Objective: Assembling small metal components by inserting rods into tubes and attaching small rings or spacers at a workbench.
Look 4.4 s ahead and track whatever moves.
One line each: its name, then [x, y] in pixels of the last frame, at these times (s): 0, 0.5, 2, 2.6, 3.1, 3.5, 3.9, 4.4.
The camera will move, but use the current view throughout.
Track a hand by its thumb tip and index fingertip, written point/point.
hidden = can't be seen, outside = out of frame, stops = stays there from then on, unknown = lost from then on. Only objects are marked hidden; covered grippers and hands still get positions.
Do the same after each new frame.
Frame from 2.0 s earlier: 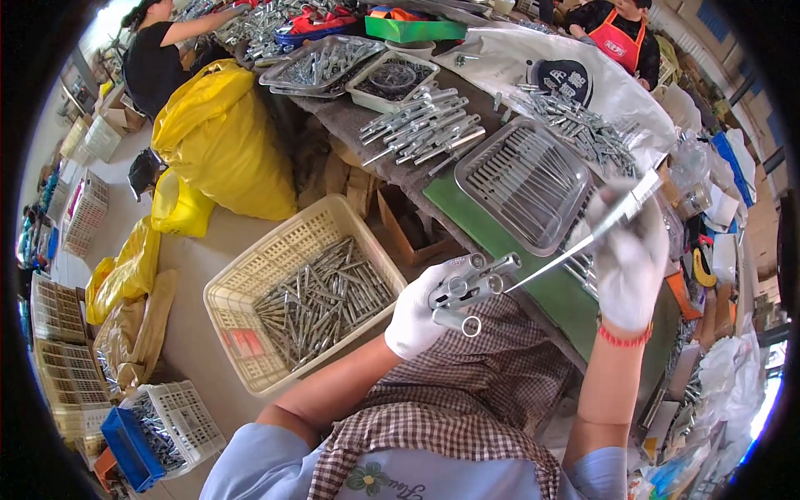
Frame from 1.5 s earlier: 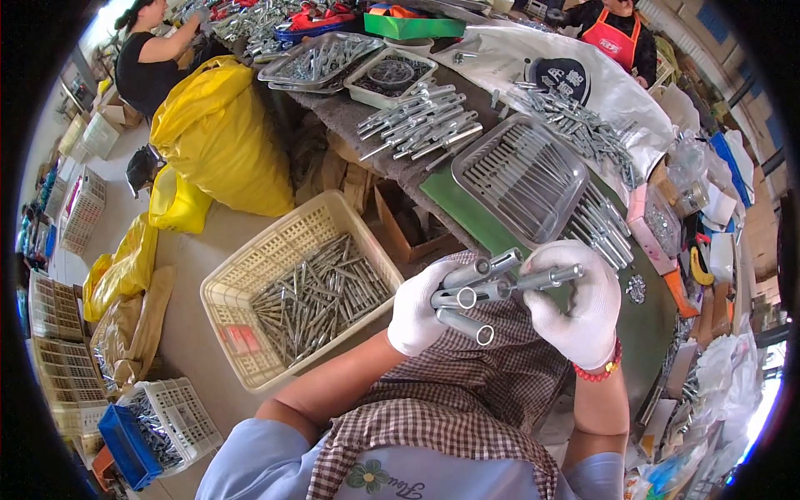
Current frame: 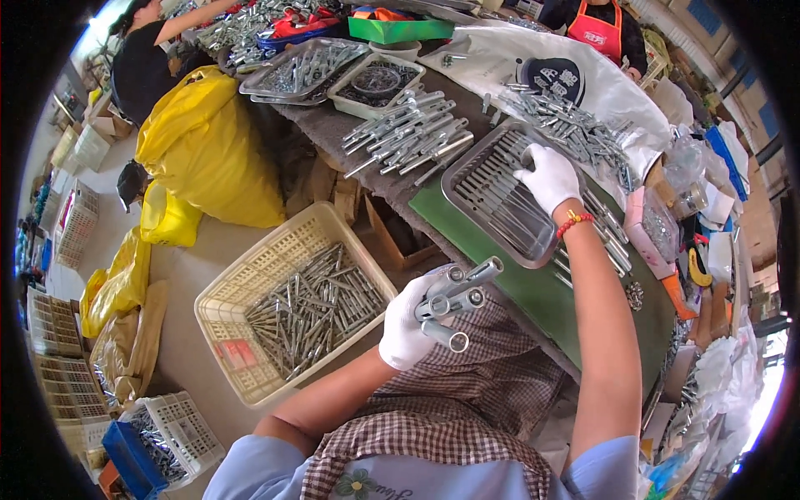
bunch of metal tubes: [450, 304] [463, 305] [486, 316] [477, 313] [465, 299] [464, 292] [470, 300] [483, 297]
thin metal piston rod: [515, 160] [571, 192] [515, 312] hidden hidden hidden hidden hidden
thin metal piston rod: hidden hidden hidden [527, 155] [519, 153] [579, 262] [530, 308] [528, 323]
left hand: [452, 306]/[442, 283] [468, 317]/[458, 286] [487, 332]/[481, 300] [479, 332]/[474, 294] [474, 318]/[459, 284] [475, 313]/[460, 278] [479, 325]/[470, 287] [482, 320]/[471, 286]
right hand: [519, 172]/[527, 158] [577, 200]/[575, 144] [513, 322]/[513, 295] [536, 165]/[540, 155] [523, 162]/[526, 149] [563, 273]/[567, 235] [513, 321]/[530, 296] [503, 337]/[516, 315]

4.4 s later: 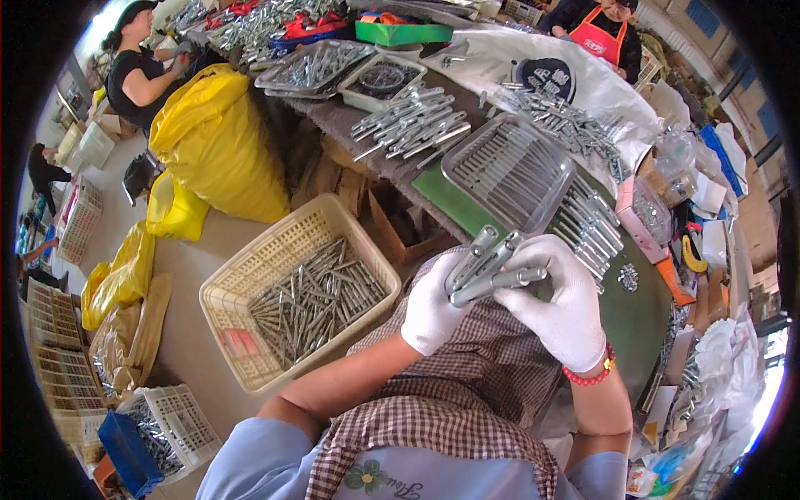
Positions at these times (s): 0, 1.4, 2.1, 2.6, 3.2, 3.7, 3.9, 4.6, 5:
bunch of metal tubes: [481, 267] [485, 282] [487, 290] [481, 288] [516, 304] [496, 287] [495, 292] [517, 301] [493, 293]
silver metal tube with stem: hidden [617, 286] [643, 294] [648, 292] [625, 292] stops
silver metal tube with stem: hidden hidden hidden hidden [544, 309] [615, 294] [618, 279] [595, 254] [595, 254]
silver metal tube with stem: hidden hidden hidden hidden [522, 314] [507, 296] [505, 301] [576, 306] [599, 303]
left hand: [481, 290]/[470, 257] [491, 308]/[487, 279] [492, 316]/[487, 289] [486, 316]/[482, 290] [515, 334]/[517, 302] [503, 319]/[504, 297] [500, 321]/[498, 302] [529, 332]/[523, 303] [504, 320]/[501, 297]
right hand: [501, 289]/[511, 266] [646, 279]/[639, 275] [670, 284]/[667, 282] [686, 285]/[675, 281] [591, 326]/[604, 296] [626, 298]/[632, 283] [645, 280]/[644, 266] [588, 311]/[594, 290] [597, 310]/[610, 296]

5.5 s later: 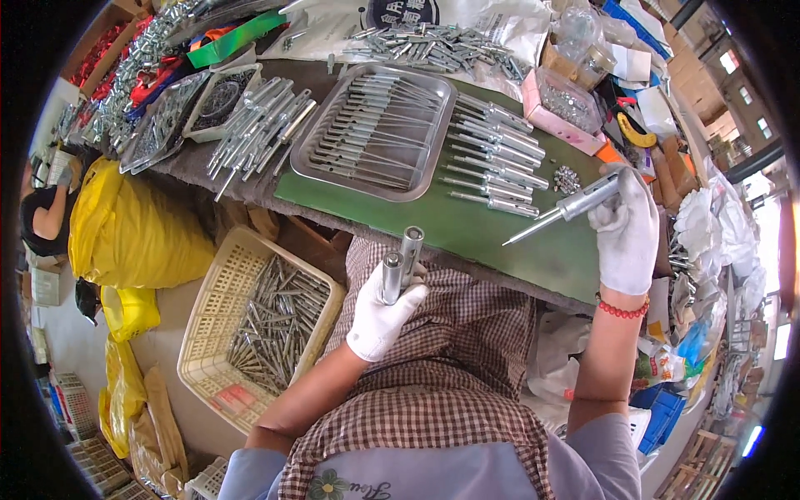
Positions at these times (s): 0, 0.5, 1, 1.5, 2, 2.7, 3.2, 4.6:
bunch of metal tubes: [400, 266] [404, 266] [444, 263] hidden hidden hidden hidden hidden
silver metal tube with stem: [575, 206] [563, 223] [597, 233] hidden hidden [594, 234] stops
silver metal tube with stem: [409, 254] [414, 253] [457, 258] [584, 245] [593, 230] [597, 219] [513, 120] [508, 111]
silver metal tube with stem: [391, 279] [394, 277] [430, 266] [456, 260] [445, 266] [439, 277] [449, 261] [517, 256]
left hand: [423, 291]/[415, 267] [425, 292]/[421, 269] [454, 290]/[464, 273] [478, 290]/[487, 265] [466, 293]/[475, 270] [463, 305]/[463, 293] [436, 267]/[463, 267] [495, 257]/[505, 252]
right hand: [629, 170]/[604, 168] [596, 194]/[584, 190] [618, 219]/[616, 222] [595, 236]/[587, 227] [633, 199]/[609, 201] [612, 213]/[614, 202] [542, 123]/[538, 119] [549, 224]/[535, 228]

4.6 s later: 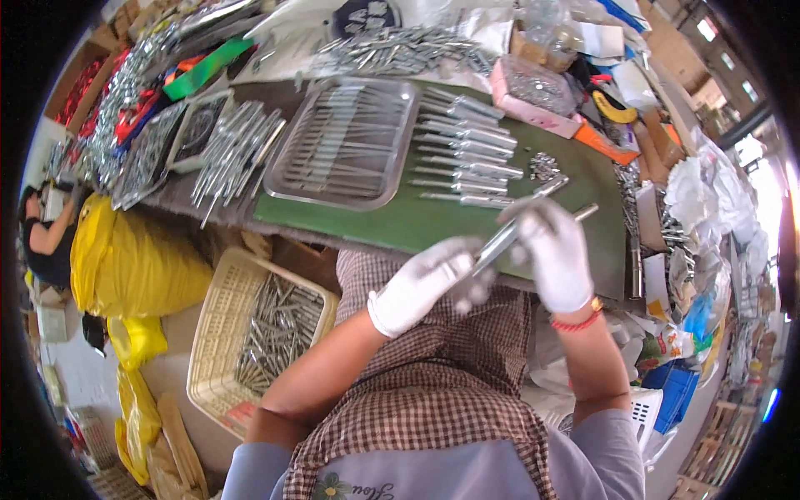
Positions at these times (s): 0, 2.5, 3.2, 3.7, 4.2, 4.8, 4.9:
silver metal tube with stem: [491, 251] [534, 340] [564, 300] [557, 243] [573, 233] [586, 259] [581, 257]
thin metal pick tool: hidden hidden hidden [566, 262] [562, 257] [607, 243] [617, 242]
left hand: [466, 255]/[482, 248] [516, 328]/[524, 313] [545, 287]/[559, 268] [542, 257]/[544, 222] [542, 264]/[564, 221] [560, 263]/[587, 243] [550, 263]/[577, 244]
right hand: [519, 215]/[507, 221] [564, 399]/[569, 394] [658, 451]/[664, 436] [577, 277]/[581, 270] [566, 271]/[572, 265] [598, 250]/[584, 242] [607, 246]/[594, 237]

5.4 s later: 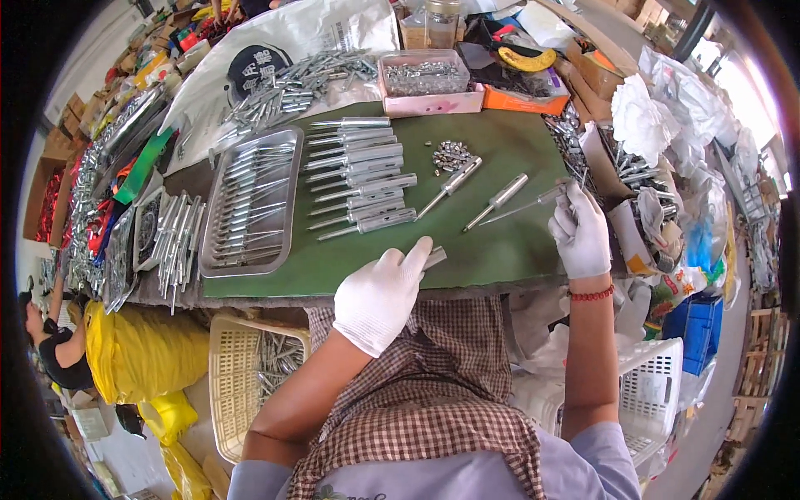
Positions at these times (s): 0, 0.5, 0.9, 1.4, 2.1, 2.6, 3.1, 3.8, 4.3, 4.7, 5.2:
silver metal tube with stem: [455, 182] [461, 175] [467, 168] [475, 158] [469, 166] [494, 211] [456, 207] [477, 251] [457, 246] [507, 182] [501, 193]
silver metal tube with stem: [500, 199] [500, 199] [500, 199] [500, 199] [500, 199] [500, 199] [500, 199] [500, 199] [500, 199] [499, 196] [494, 221]
silver metal tube with stem: [428, 261] [482, 169] [485, 155] [451, 119] [443, 136] [416, 233] [394, 230] stops
thin metal pick tool: [582, 182] [547, 188] [555, 183] [511, 172] [476, 187] [486, 205] [498, 226] [553, 219] [576, 217] [563, 210] [562, 208]
thin metal piston rod: hidden hidden hidden hidden hidden hidden hidden hidden [559, 231] [544, 224] [544, 224]
left hand: [413, 277]/[424, 242] [466, 184]/[454, 172] [473, 166]/[461, 158] [478, 132]/[474, 131] [467, 141]/[470, 143] [430, 251]/[432, 210] [458, 222]/[468, 205] [438, 280]/[476, 251] [444, 258]/[442, 239] [503, 197]/[479, 187] [507, 220]/[483, 192]
right hand: [576, 184]/[560, 182] [537, 196]/[548, 184] [556, 193]/[557, 188] [525, 187]/[522, 174] [466, 193]/[473, 197] [493, 236]/[490, 241] [507, 244]/[503, 230] [507, 276]/[508, 258] [563, 225]/[559, 222] [562, 216]/[563, 203] [559, 211]/[562, 204]

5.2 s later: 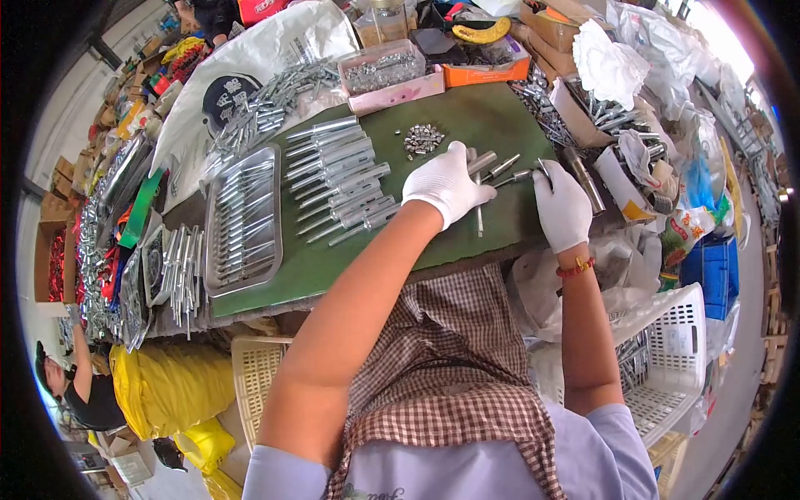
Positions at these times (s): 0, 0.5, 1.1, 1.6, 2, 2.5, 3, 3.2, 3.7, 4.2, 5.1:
silver metal tube with stem: [478, 165] [417, 178] [411, 209] [433, 230] [412, 253] [389, 274] [423, 217] [430, 221] [295, 296] [279, 349] [277, 349]
silver metal tube with stem: [476, 194] [440, 175] [436, 196] [450, 206] [419, 229] [396, 249] [410, 208] [412, 212] [289, 284] [270, 340] [270, 342]
silver metal tube with stem: [378, 220] [378, 220] [378, 220] [378, 220] [378, 220] [378, 220] [371, 221] [375, 220] [322, 281] [293, 328] [291, 323]
thin metal pick tool: [544, 169] [511, 179] [444, 200] hidden hidden hidden hidden hidden [548, 163] [462, 208] hidden
thin metal piston rod: hidden hidden hidden hidden [507, 204] [492, 172] stops
left hand: [489, 190]/[462, 169] [436, 184]/[443, 176] [442, 231]/[437, 182] [417, 233]/[450, 198] [391, 252]/[425, 226] [376, 273]/[386, 236] [403, 226]/[398, 215] [406, 225]/[400, 217] [320, 296]/[336, 266] [294, 345]/[298, 319] [291, 346]/[297, 318]
right hand: [541, 172]/[544, 165] [517, 194]/[513, 174] [467, 213]/[466, 197] [482, 210]/[472, 204] [540, 183]/[534, 186] [536, 210]/[531, 200] [487, 228]/[482, 219] [488, 221]/[481, 213] [560, 171]/[561, 158] [248, 194]/[249, 188] [226, 244]/[207, 188]

